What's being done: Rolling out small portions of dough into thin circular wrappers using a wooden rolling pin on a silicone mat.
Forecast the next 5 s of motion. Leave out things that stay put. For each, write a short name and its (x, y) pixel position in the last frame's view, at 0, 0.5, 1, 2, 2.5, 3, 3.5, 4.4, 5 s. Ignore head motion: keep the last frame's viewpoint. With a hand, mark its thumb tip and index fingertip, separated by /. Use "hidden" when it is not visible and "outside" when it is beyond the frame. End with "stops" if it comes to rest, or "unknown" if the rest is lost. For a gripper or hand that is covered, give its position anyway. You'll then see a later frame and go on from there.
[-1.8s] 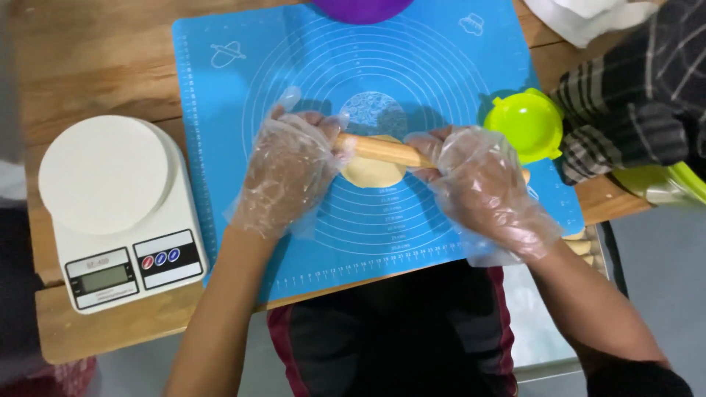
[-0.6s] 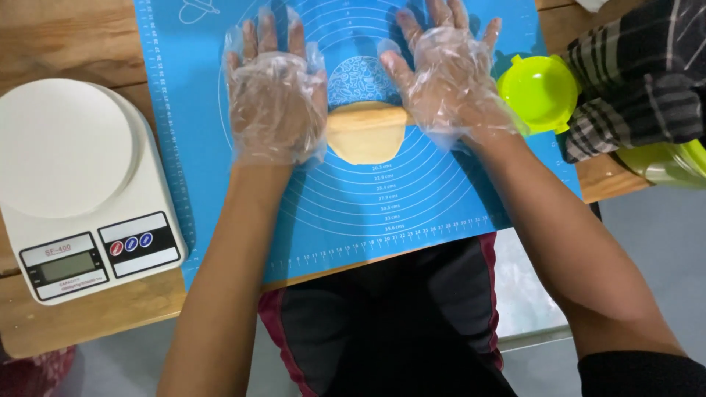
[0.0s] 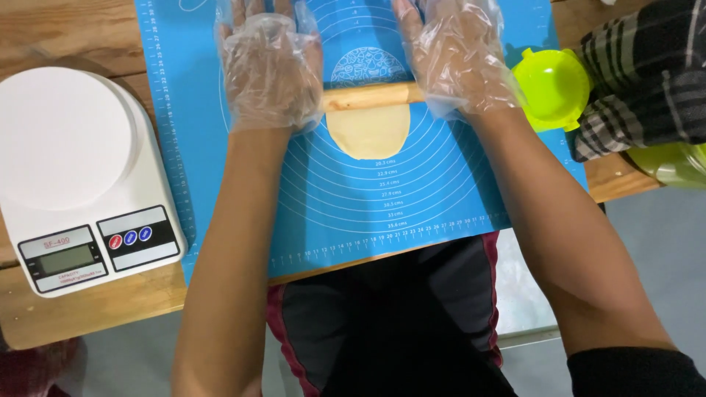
wooden rolling pin: (375, 96) (371, 83) (375, 87) (375, 115) (375, 126) (374, 135) (372, 145) (381, 149) (386, 159)
left hand: (311, 32)/outside (294, 4)/outside (306, 20)/outside (331, 51)/outside (326, 80)/(285, 25) (318, 103)/(285, 61) (302, 126)/(274, 85) (326, 94)/(269, 40) (336, 115)/(280, 58)
right hand: (405, 4)/outside outside outside/(417, 6) (399, 28)/outside (405, 50)/outside (405, 67)/(418, 12) (404, 87)/(414, 31) (411, 48)/(428, 9) (412, 71)/(428, 25)

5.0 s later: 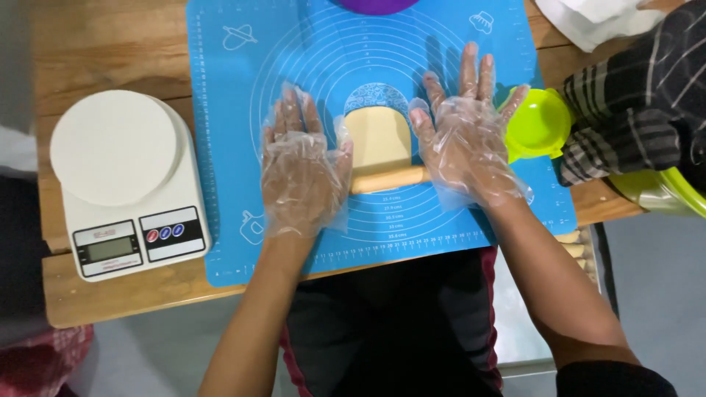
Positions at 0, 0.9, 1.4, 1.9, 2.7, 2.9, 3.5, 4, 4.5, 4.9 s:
wooden rolling pin: (389, 179) (390, 174) (388, 154) (373, 140) (379, 116) (383, 114) (380, 132) (401, 182) (495, 178) (477, 141)
left hand: (347, 139)/(304, 92) (342, 129)/(302, 78) (358, 124)/(324, 73) (350, 88)/(307, 35) (357, 80)/(315, 29) (353, 76)/(317, 27) (350, 89)/(310, 50) (349, 188)/(328, 164) (369, 105)/(381, 106) (382, 113)/(376, 122)
right hand: (412, 106)/(428, 69) (415, 109)/(430, 75) (397, 109)/(406, 65) (424, 84)/(411, 55) (381, 53)/(387, 39) (389, 48)/(395, 40) (391, 78)/(406, 43) (414, 197)/(408, 162) (517, 208)/(521, 192) (499, 154)/(498, 160)

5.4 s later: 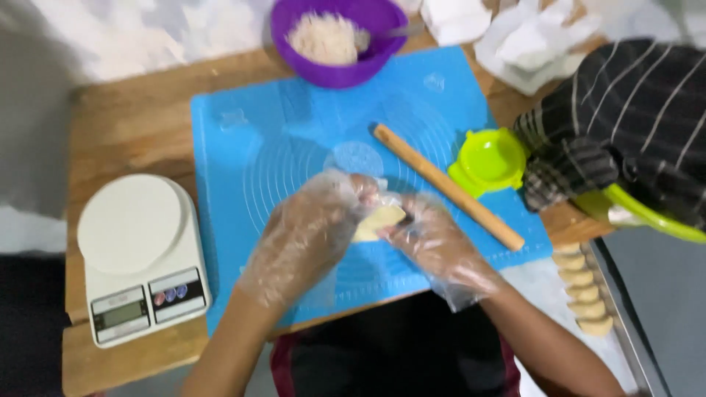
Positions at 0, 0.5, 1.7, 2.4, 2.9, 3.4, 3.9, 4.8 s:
wooden rolling pin: (448, 186) (448, 186) (453, 182) (415, 179) (373, 225) (364, 213) (358, 201) (353, 190)
flat piece of dough: (375, 219) (367, 203) (368, 216) (363, 219) stops
left hand: (342, 194)/(347, 191) (325, 201)/(326, 202) (354, 189)/(343, 183) (326, 213)/(302, 209) (342, 206)/(319, 169) (325, 171)/(297, 138) (310, 149)/(282, 116) (324, 160)/(294, 123)
right hand: (380, 229)/(377, 204) (396, 187)/(389, 176) (461, 196)/(469, 191) (443, 210)/(441, 186) (380, 215)/(378, 192) (371, 174)/(377, 134) (368, 140)/(373, 120) (355, 135)/(362, 112)

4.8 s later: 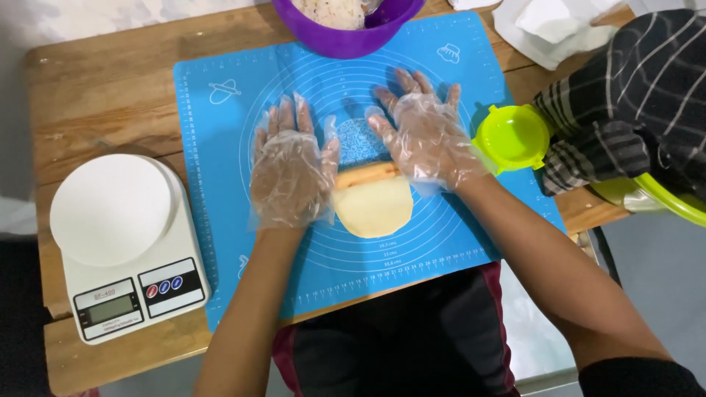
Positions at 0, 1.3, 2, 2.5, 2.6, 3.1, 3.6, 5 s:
wooden rolling pin: (366, 174) (358, 158) (354, 153) (359, 162) (360, 165) (363, 177) (365, 183) (360, 145)
left hand: (333, 141)/(301, 99) (314, 107)/(276, 75) (306, 96)/(259, 67) (311, 109)/(262, 79) (315, 119)/(267, 87) (322, 141)/(276, 105) (326, 155)/(282, 119) (278, 104)/(299, 87)
right hand: (370, 114)/(375, 88) (362, 86)/(375, 74) (366, 77)/(386, 79) (369, 78)/(383, 41) (370, 85)/(387, 47) (380, 109)/(398, 65) (379, 124)/(396, 80) (374, 92)/(405, 118)

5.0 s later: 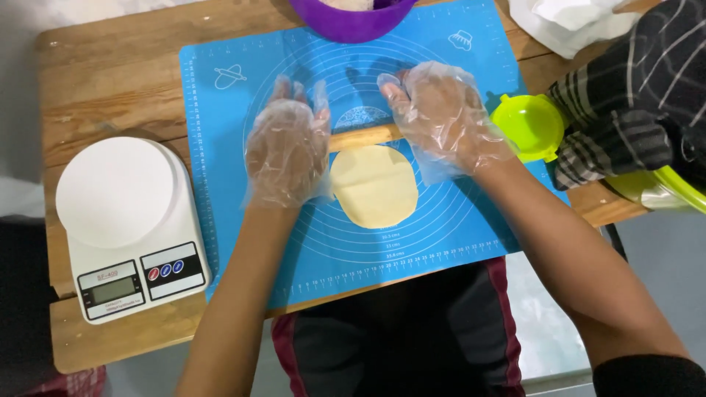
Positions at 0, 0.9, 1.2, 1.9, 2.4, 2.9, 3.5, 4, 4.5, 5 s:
wooden rolling pin: (366, 137) (370, 171) (372, 181) (372, 199) (372, 213) (371, 215) (374, 222) (375, 230) (377, 235) (376, 241)
left hand: (284, 93)/(306, 77) (327, 125)/(292, 88) (329, 147)/(296, 108) (320, 188)/(300, 153) (318, 209)/(310, 174) (315, 155)/(274, 126) (330, 180)/(287, 140) (332, 196)/(291, 152) (334, 209)/(294, 163) (334, 215)/(296, 173)
right hand: (383, 82)/(414, 110) (387, 95)/(400, 64) (399, 118)/(404, 83) (401, 155)/(400, 118) (413, 185)/(411, 128) (386, 132)/(403, 88) (385, 156)/(406, 106) (383, 174)/(401, 120) (388, 187)/(403, 137) (381, 201)/(390, 148)

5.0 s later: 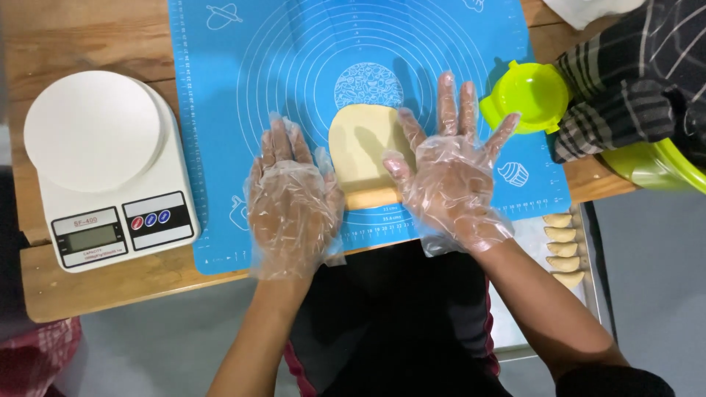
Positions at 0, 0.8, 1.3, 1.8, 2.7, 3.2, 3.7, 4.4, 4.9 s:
wooden rolling pin: (372, 198) (374, 208) (383, 228) (491, 187) (482, 117) (485, 121) (485, 121) (485, 121) (484, 115)
flat piece of dough: (370, 152) (373, 158) (377, 162) (377, 159) (379, 161) (386, 174) (408, 164) (372, 155) (368, 154)
left hand: (329, 170)/(291, 123) (333, 188)/(298, 142) (337, 207)/(305, 170) (363, 109)/(351, 104) (374, 99)/(368, 98) (387, 137)/(387, 131) (380, 131)/(388, 156) (342, 136)/(338, 130) (327, 137)/(315, 123)
right hand: (379, 157)/(392, 102) (392, 185)/(404, 121) (409, 237)/(409, 204) (510, 218)/(513, 200) (479, 143)/(504, 121) (411, 168)/(410, 139) (443, 158)/(442, 148) (381, 119)/(380, 112) (446, 119)/(459, 109)

